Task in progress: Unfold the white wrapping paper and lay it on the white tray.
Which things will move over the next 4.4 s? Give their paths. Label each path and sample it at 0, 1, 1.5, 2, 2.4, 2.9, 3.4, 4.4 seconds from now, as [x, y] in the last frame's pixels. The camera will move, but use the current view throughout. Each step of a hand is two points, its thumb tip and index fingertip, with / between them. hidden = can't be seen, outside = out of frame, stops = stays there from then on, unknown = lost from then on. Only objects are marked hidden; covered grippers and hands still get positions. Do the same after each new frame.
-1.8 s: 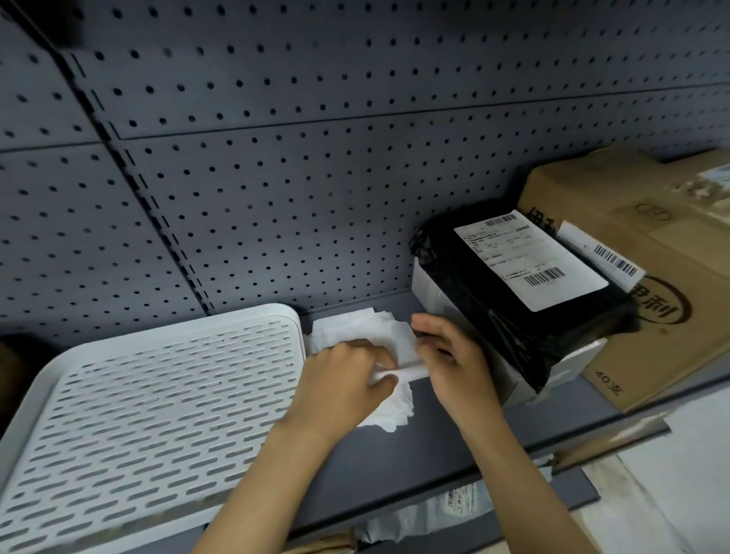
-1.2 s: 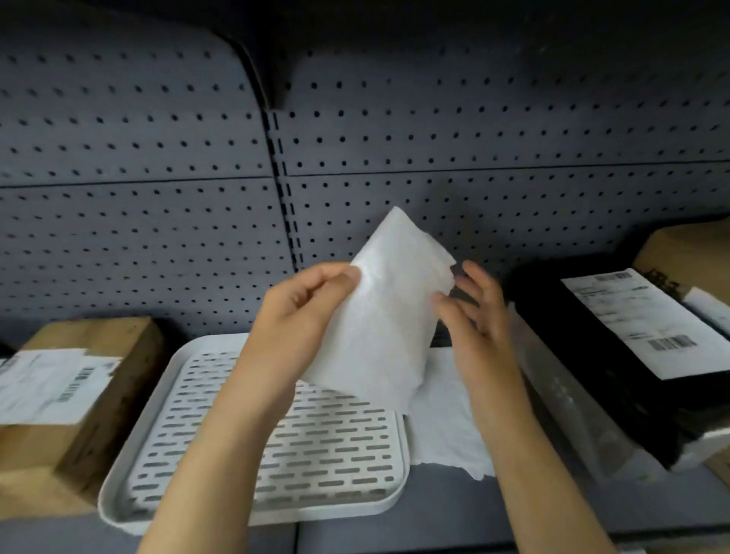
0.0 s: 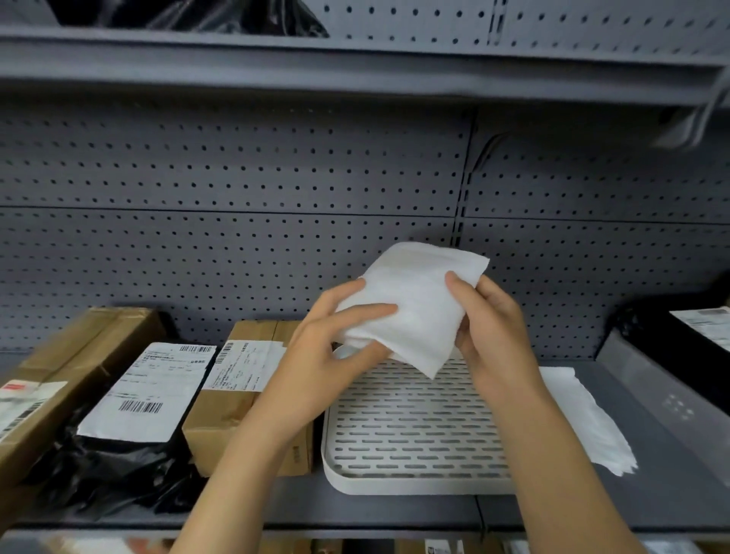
white wrapping paper sheet: [413, 304] [415, 341] [438, 348] [441, 370] [437, 361] [431, 360] [431, 351] [447, 419]
left hand: [387, 346]/[397, 306] [355, 286]/[314, 263] [435, 307]/[426, 277] [422, 305]/[448, 300] [430, 309]/[444, 301] [426, 311]/[434, 306] [330, 290]/[338, 292] [355, 358]/[344, 350]
right hand: [449, 277]/[439, 272] [433, 271]/[442, 302] [429, 290]/[415, 277] [428, 291]/[426, 288] [428, 282]/[438, 296] [423, 287]/[426, 295] [501, 280]/[496, 287] [517, 363]/[515, 367]

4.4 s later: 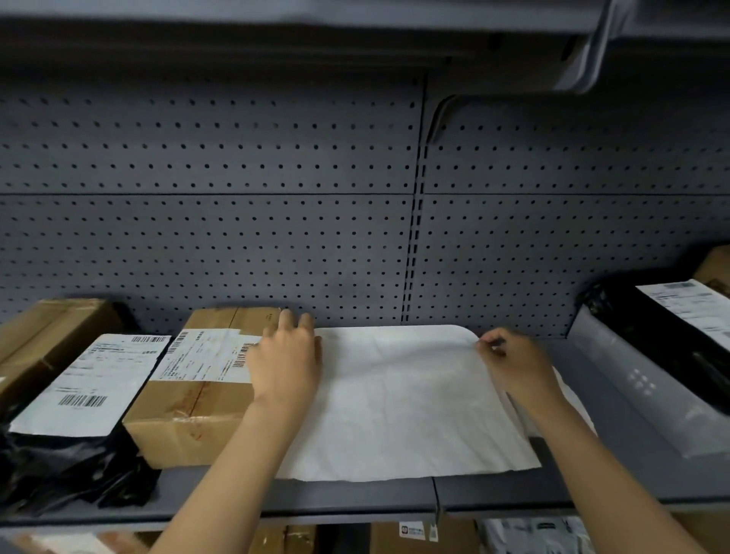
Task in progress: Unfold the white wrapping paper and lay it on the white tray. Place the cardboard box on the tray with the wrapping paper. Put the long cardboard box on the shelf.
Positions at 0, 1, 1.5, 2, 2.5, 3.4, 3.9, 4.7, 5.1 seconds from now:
white wrapping paper sheet: [401, 402] [394, 399] [358, 430] stops
short cardboard box: [203, 386] [203, 386] [203, 386] [203, 386] [207, 374] [388, 339] [398, 374] [438, 348] [438, 348]
left hand: [313, 343]/[302, 335] [372, 379]/[361, 350] [218, 267]/[230, 252] [179, 333]/[186, 319] [167, 330]/[175, 312] [337, 289]/[335, 264] [366, 339]/[356, 314] [113, 245]/[131, 240] outside
right hand: [481, 343]/[480, 347] [419, 376]/[431, 346] [315, 270]/[313, 240] [249, 336]/[260, 300] [253, 347]/[242, 339] [427, 302]/[421, 286] [435, 338]/[419, 340] [224, 270]/[227, 236] [3, 291]/[22, 251]

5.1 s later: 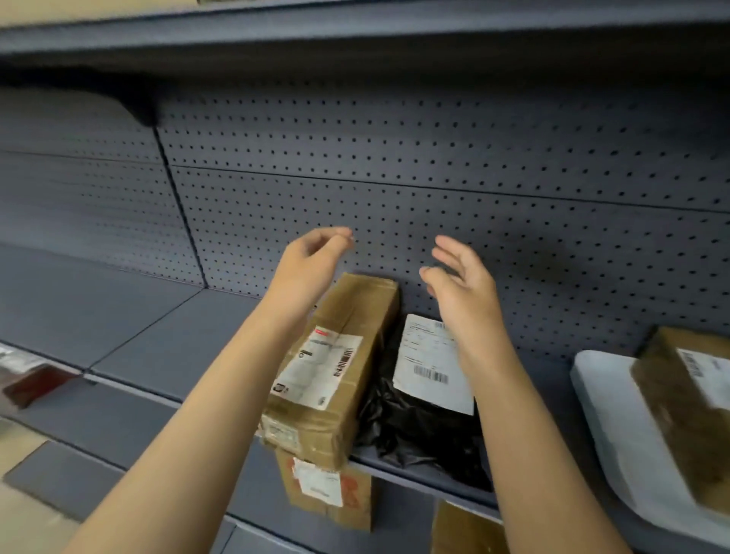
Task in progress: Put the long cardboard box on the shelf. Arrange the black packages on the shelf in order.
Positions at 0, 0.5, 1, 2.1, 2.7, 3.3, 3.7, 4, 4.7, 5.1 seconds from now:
long cardboard box: [331, 363] [326, 364] [311, 323] [104, 309] [123, 332] [128, 317] stops
black package with white label: hidden hidden hidden [368, 369] [368, 369] [368, 369] [368, 369] [368, 369] [363, 376] [319, 320]
left hand: [344, 237]/[356, 235] [334, 321]/[336, 316] [298, 272]/[313, 266] [88, 261]/[107, 257] [108, 289]/[116, 278] [137, 220]/[142, 205] [265, 254]/[274, 235] [317, 309]/[319, 284] [319, 343]/[333, 330] [258, 282]/[271, 270]
right hand: [425, 269]/[432, 236] [360, 322]/[380, 306] [349, 290]/[359, 255] [109, 285]/[122, 264] [119, 297]/[134, 284] [181, 256]/[214, 231] [303, 281]/[324, 252] [346, 327]/[353, 305] [355, 355]/[378, 333] [301, 303]/[321, 281]

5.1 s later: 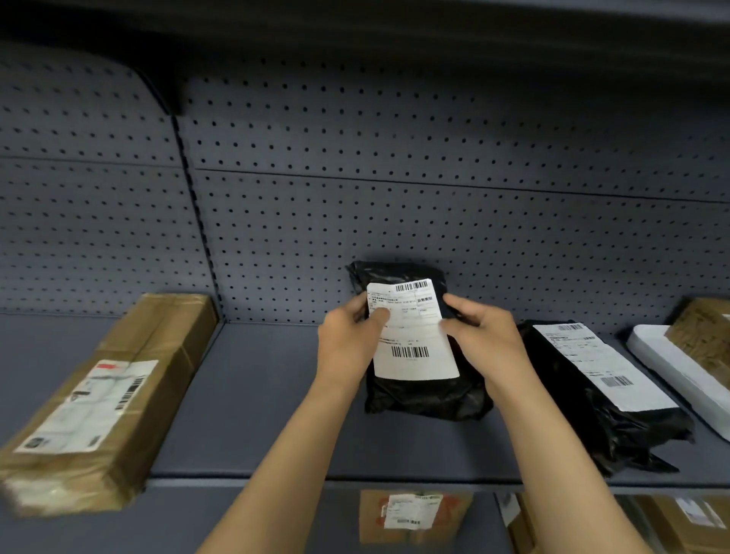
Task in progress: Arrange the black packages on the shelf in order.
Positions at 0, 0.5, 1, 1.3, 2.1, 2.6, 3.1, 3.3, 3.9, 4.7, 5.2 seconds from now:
black package with white label: [415, 339] [212, 315] [138, 361] [115, 355] stops
black package with white label: [602, 375] [602, 375] [602, 375] [602, 375] [602, 375] [602, 375] [592, 351] [558, 318] [302, 319] [248, 370] [248, 370]
left hand: [380, 310]/[387, 293] [147, 293]/[160, 282] [98, 344]/[92, 326] [103, 281]/[97, 243] [457, 272]/[461, 264] [584, 343]/[525, 311] [585, 323]/[561, 298] [555, 288]/[523, 264] [276, 298]/[288, 287] [247, 319]/[246, 292] [398, 245]/[387, 226]
right hand: [439, 327]/[443, 298] [225, 300]/[234, 264] [135, 341]/[148, 313] [138, 315]/[154, 287] [530, 296]/[536, 260] [625, 352]/[617, 324] [626, 346]/[607, 324] [597, 306]/[585, 283] [329, 299]/[336, 272] [276, 317]/[291, 301] [442, 276]/[439, 253]

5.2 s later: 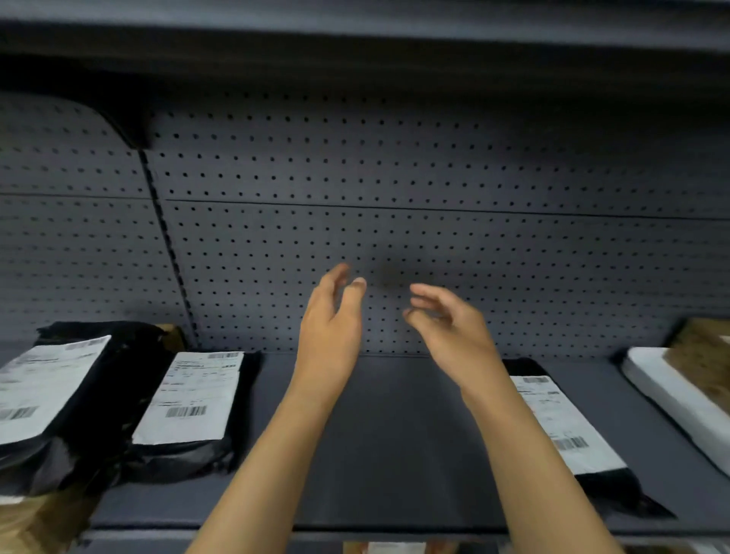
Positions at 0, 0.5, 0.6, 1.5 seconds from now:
black package with white label: [565, 432] [565, 432] [565, 432] [496, 398]
left hand: [358, 275]/[350, 254] [508, 322]/[484, 297] [515, 338]/[486, 311] [471, 355]/[455, 337]
right hand: [408, 305]/[407, 281] [566, 331]/[561, 309] [572, 342]/[568, 320] [515, 366]/[498, 346]

